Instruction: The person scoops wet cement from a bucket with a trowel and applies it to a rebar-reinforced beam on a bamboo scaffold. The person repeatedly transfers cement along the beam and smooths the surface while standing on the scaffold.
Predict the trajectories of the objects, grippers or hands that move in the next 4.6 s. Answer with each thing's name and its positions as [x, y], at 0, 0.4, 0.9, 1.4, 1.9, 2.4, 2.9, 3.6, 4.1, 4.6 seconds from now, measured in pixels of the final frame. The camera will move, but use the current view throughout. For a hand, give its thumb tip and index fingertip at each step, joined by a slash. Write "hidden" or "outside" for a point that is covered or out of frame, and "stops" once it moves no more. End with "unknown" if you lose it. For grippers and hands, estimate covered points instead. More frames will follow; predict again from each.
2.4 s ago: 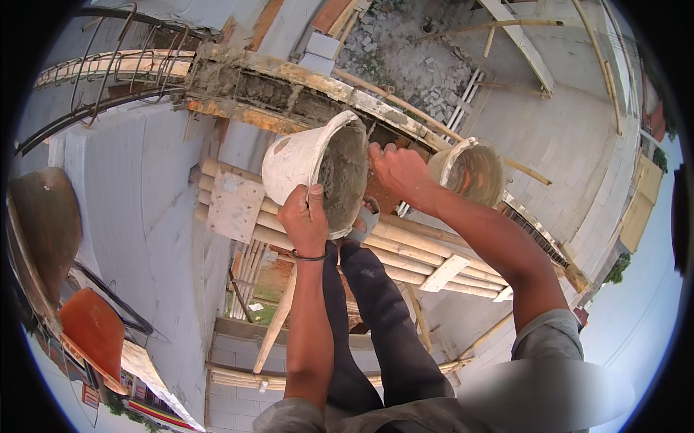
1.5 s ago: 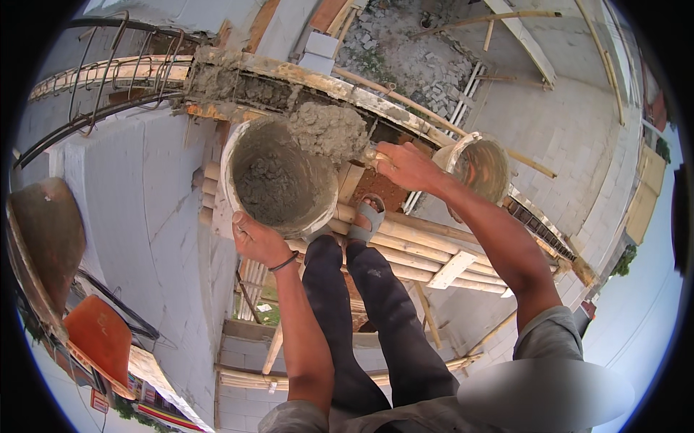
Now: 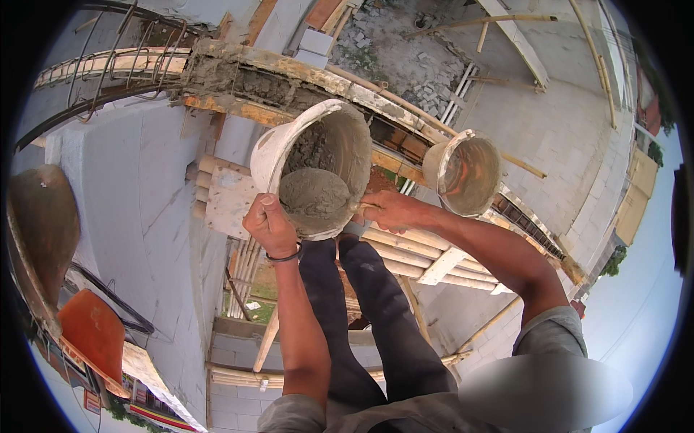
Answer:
white plastic cement bucket: [312, 168] [274, 158] [288, 166] [325, 175] [319, 169] [266, 177] [324, 170] [330, 182] [334, 179] [325, 179]
trowel with wooden handle: [329, 198] [323, 181] [340, 140] [343, 173] [330, 205] [373, 133] [333, 160] [312, 169] [319, 171] [325, 199]
left hand: [267, 192]/[277, 209] [227, 208]/[248, 219] [242, 197]/[259, 206] [309, 188]/[297, 220] [250, 200]/[265, 221] [213, 216]/[236, 228] [253, 187]/[272, 204] [248, 195]/[263, 205] [259, 186]/[273, 207] [261, 183]/[271, 206]
right hand: [365, 213]/[362, 211] [382, 225]/[373, 205] [381, 183]/[387, 163] [373, 190]/[363, 174] [382, 226]/[358, 218] [392, 185]/[396, 160] [353, 196]/[355, 171] [378, 199]/[355, 173] [377, 209]/[354, 182] [374, 226]/[358, 198]

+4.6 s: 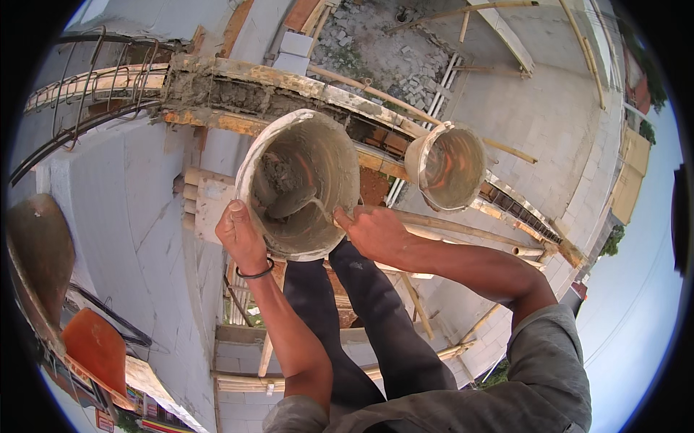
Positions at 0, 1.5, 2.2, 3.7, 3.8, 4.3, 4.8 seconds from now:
white plastic cement bucket: [298, 185] [277, 205] [225, 222] [191, 309] [198, 302] [303, 208] [495, 185]
trowel with wooden handle: [304, 204] [292, 232] [298, 111] [502, 261] [508, 283] [443, 380] [372, 410]
cement-coated bucket with orange inside: [446, 166] [446, 166] [446, 166] [490, 252] [492, 279] [419, 371] [369, 385]
left hand: [236, 195]/[249, 215] [218, 237]/[233, 255] [192, 262]/[205, 254] [142, 349]/[157, 330] [139, 332]/[159, 319] [264, 170]/[273, 203] [539, 159]/[506, 155]
right hand: [354, 227]/[337, 200] [336, 240]/[323, 235] [308, 179]/[321, 152] [491, 293]/[491, 277] [490, 311]/[486, 298] [432, 377]/[426, 371] [380, 398]/[372, 391]

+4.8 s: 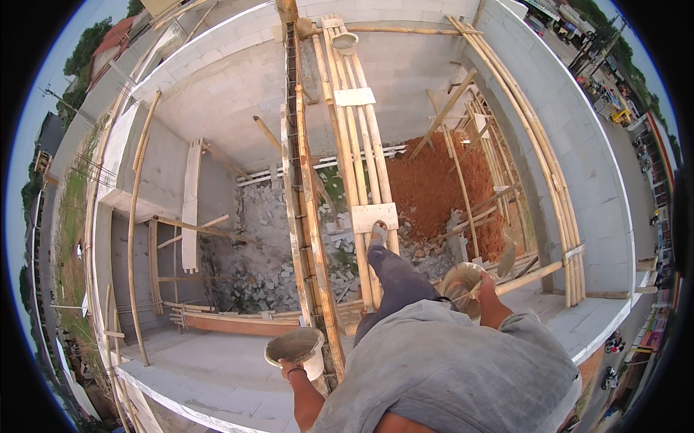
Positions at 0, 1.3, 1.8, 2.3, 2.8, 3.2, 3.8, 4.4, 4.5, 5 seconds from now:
white plastic cement bucket: [296, 352] [279, 226] [281, 152] [271, 95] [273, 74] [280, 56] [280, 33] [275, 13] [276, 10] [289, 0]
trowel with wooden handle: [503, 265] [462, 114] [458, 93] [433, 59] [417, 21] [409, 2] [407, 1] outside outside outside
cement-coated bucket with orange inside: [466, 288] [431, 133] [424, 98] [406, 71] [390, 27] [385, 11] [386, 8] outside outside outside
left hand: [278, 357]/[287, 358] [258, 233]/[268, 232] [261, 153]/[268, 158] [253, 94]/[257, 101] [257, 71]/[261, 77] [267, 55]/[272, 58] [268, 32]/[272, 35] [264, 10]/[266, 12] [266, 7]/[268, 10] outside/[281, 0]
right hand: [482, 271]/[479, 274] [449, 113]/[449, 117] [441, 92]/[439, 98] [417, 58]/[417, 66] [405, 23]/[404, 25] [401, 5]/[399, 6] [398, 4]/[397, 6] outside outside outside

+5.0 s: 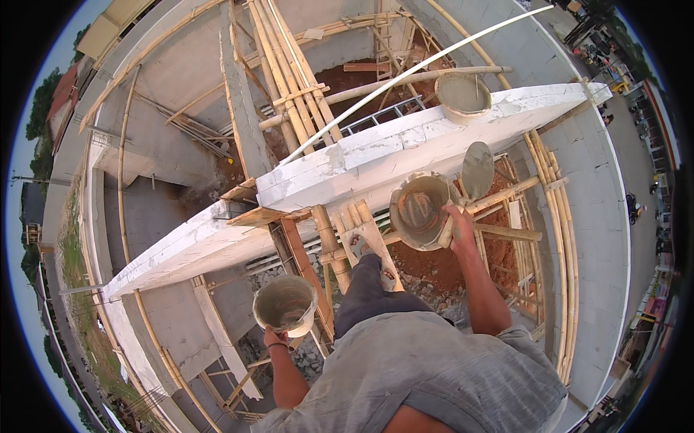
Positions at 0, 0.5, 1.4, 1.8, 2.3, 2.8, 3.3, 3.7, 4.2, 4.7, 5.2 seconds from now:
white plastic cement bucket: [285, 305] [284, 283] [272, 160] [325, 103] [412, 65] hidden hidden hidden hidden hidden hidden
trowel with wooden handle: [473, 184] [472, 49] [391, 49] [415, 36] [482, 67] [494, 102] [483, 86] [486, 68] [491, 30] [439, 98] [484, 56]
cement-coated bucket with orange inside: [425, 211] [428, 98] [373, 72] [400, 62] hidden hidden hidden hidden hidden hidden hidden
beige bucket full of cement: [463, 96] [463, 96] [463, 96] [463, 96] [463, 96] [463, 96] [463, 96] [466, 111] [457, 76] [461, 93] [460, 95]
left hand: [265, 322]/[273, 324] [267, 294]/[273, 297] [248, 174]/[250, 175] [305, 113]/[306, 111] [388, 97]/[384, 107] [300, 218]/[300, 224] [312, 216]/[312, 224] [291, 221]/[292, 231] [299, 203]/[300, 209] [303, 221]/[304, 228] [290, 237]/[293, 244]
right hand: [451, 203]/[447, 206] [453, 74]/[451, 82] [381, 62]/[381, 65] [407, 51]/[409, 56] [461, 79]/[461, 85] [472, 110]/[484, 116] [475, 100]/[484, 100] [482, 87]/[488, 83] [475, 36]/[483, 39] [445, 116]/[453, 110] [477, 78]/[480, 82]

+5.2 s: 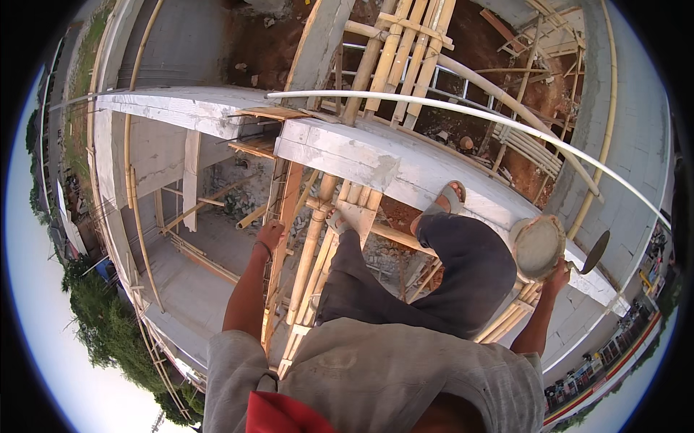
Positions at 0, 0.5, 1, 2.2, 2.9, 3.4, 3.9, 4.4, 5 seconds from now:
trowel with wooden handle: [589, 258] [588, 236] [307, 178] [247, 227] [237, 204] [230, 204] [233, 214] [269, 177] [281, 196]
beige bucket full of cement: [537, 247] [488, 236] [263, 240] [269, 233] [269, 209] [266, 204] [269, 200] stops
left hand: [281, 226]/[281, 230] [270, 281]/[269, 282] [277, 295]/[281, 296] [297, 252]/[305, 246] [260, 222]/[269, 216] [259, 214]/[260, 211] [259, 207]/[260, 208] [251, 215]/[262, 212] [250, 215]/[263, 213]
right hand: [562, 258]/[560, 261] [546, 244]/[546, 247] [307, 221]/[314, 216] [261, 252]/[267, 245] [253, 222]/[256, 217] [243, 220]/[248, 215] [248, 224]/[252, 216] [283, 174]/[281, 170] [288, 196]/[290, 190]

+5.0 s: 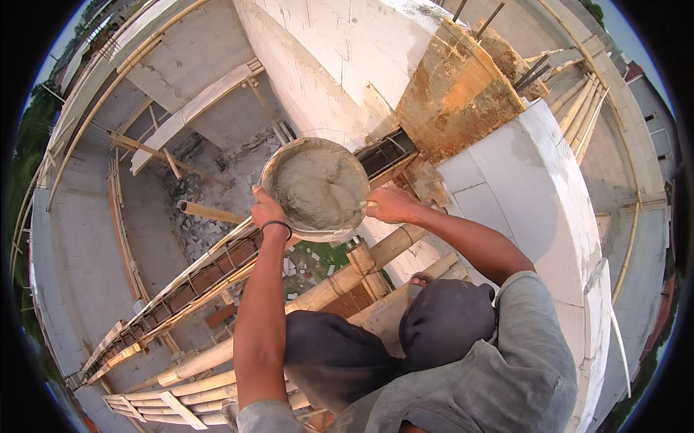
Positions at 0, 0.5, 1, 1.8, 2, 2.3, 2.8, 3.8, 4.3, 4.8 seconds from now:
trowel with wooden handle: [347, 201] [379, 153] [360, 160] [333, 184] [363, 159] [381, 153] [356, 175] [380, 143] [346, 146] [323, 198]
beige bucket full of cement: [316, 189] [309, 192] [313, 191] [316, 189] [312, 191] [312, 190] [319, 188] [297, 197] [310, 191] [313, 189]
left hand: [253, 183]/[268, 203] [243, 189]/[259, 207] [248, 187]/[262, 202] [255, 180]/[268, 199] [248, 184]/[265, 202] [247, 185]/[262, 201] [260, 178]/[271, 194] [232, 194]/[245, 208] [246, 183]/[257, 200] [252, 177]/[263, 195]
right hand: [367, 211]/[371, 205] [391, 179]/[386, 185] [394, 179]/[398, 175] [364, 205]/[368, 199] [386, 184]/[383, 193] [388, 170]/[380, 176] [396, 184]/[395, 178] [414, 147]/[411, 140] [387, 159]/[383, 150] [356, 210]/[360, 203]

